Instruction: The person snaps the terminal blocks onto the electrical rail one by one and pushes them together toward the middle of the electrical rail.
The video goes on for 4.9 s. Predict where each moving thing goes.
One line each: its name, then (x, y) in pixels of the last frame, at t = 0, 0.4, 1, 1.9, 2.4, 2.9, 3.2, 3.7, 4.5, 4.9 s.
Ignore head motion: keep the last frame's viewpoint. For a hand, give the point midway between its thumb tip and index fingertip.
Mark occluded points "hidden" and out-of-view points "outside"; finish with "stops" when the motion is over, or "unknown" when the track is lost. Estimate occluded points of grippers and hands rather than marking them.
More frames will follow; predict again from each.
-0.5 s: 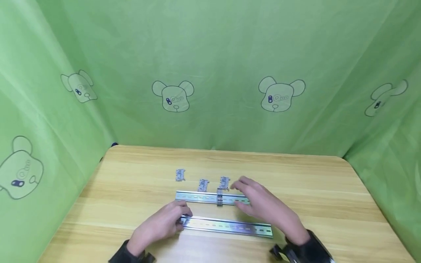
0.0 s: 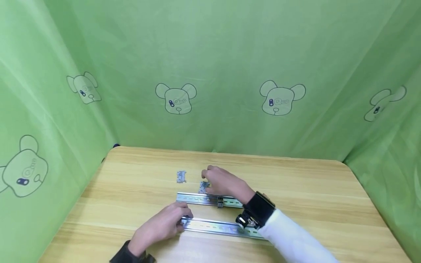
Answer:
gray terminal block: (205, 187) (203, 186) (202, 181) (211, 172) (243, 185) (270, 217) (274, 224) (273, 228) (268, 228) (261, 227)
right hand: (215, 183) (212, 187) (213, 185) (218, 172) (250, 185) (279, 217) (285, 225) (284, 229) (279, 230) (273, 228)

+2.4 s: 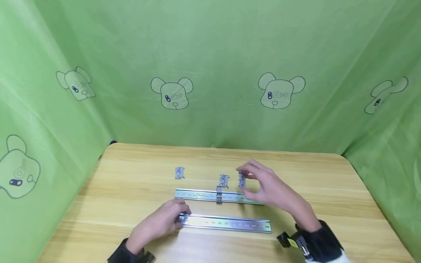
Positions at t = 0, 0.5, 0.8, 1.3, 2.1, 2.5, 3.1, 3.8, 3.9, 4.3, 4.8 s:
gray terminal block: (242, 181) (269, 212) (273, 220) (273, 223) (267, 223) (260, 223) (243, 222) (225, 221) (223, 221) (219, 221) (218, 221)
right hand: (249, 181) (278, 212) (284, 220) (284, 224) (278, 225) (272, 224) (253, 223) (234, 220) (232, 220) (229, 219) (228, 219)

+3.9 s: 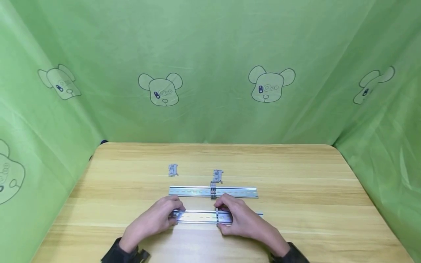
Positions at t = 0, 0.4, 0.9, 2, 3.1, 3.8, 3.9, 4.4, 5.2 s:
gray terminal block: (218, 176) (218, 176) (218, 176) (218, 176) (228, 172) (254, 194) (257, 195) (264, 203) (267, 214)
right hand: (227, 215) (223, 215) (222, 214) (229, 174) (237, 171) (262, 192) (264, 194) (272, 202) (277, 215)

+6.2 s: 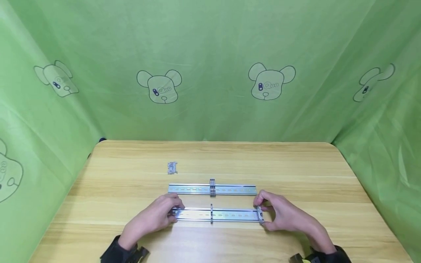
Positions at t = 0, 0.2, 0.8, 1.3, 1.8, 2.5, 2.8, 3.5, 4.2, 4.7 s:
gray terminal block: (260, 214) (256, 214) (242, 214) (232, 214) (222, 214) (217, 214) stops
right hand: (269, 214) (266, 214) (252, 214) (241, 214) (231, 213) (226, 212) (225, 213) (227, 198) (189, 166) (182, 167)

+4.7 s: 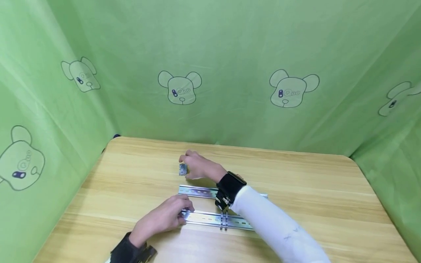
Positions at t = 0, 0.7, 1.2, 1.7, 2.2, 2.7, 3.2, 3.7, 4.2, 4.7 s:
gray terminal block: (183, 169) (183, 171) (196, 163) (225, 175) (248, 189) (258, 204) (269, 212) (276, 219) (278, 223) (277, 223)
right hand: (194, 169) (193, 171) (204, 164) (234, 175) (255, 190) (267, 204) (277, 211) (285, 220) (289, 224) (288, 225)

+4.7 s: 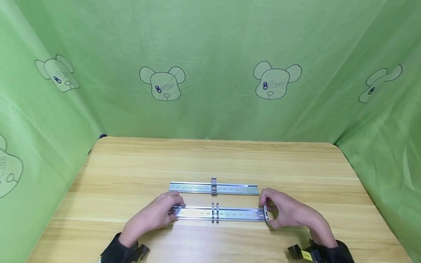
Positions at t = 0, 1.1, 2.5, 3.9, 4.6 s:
gray terminal block: (266, 213) (263, 212) (230, 212) (217, 212) (216, 212)
right hand: (276, 214) (272, 213) (238, 212) (227, 210) (222, 211)

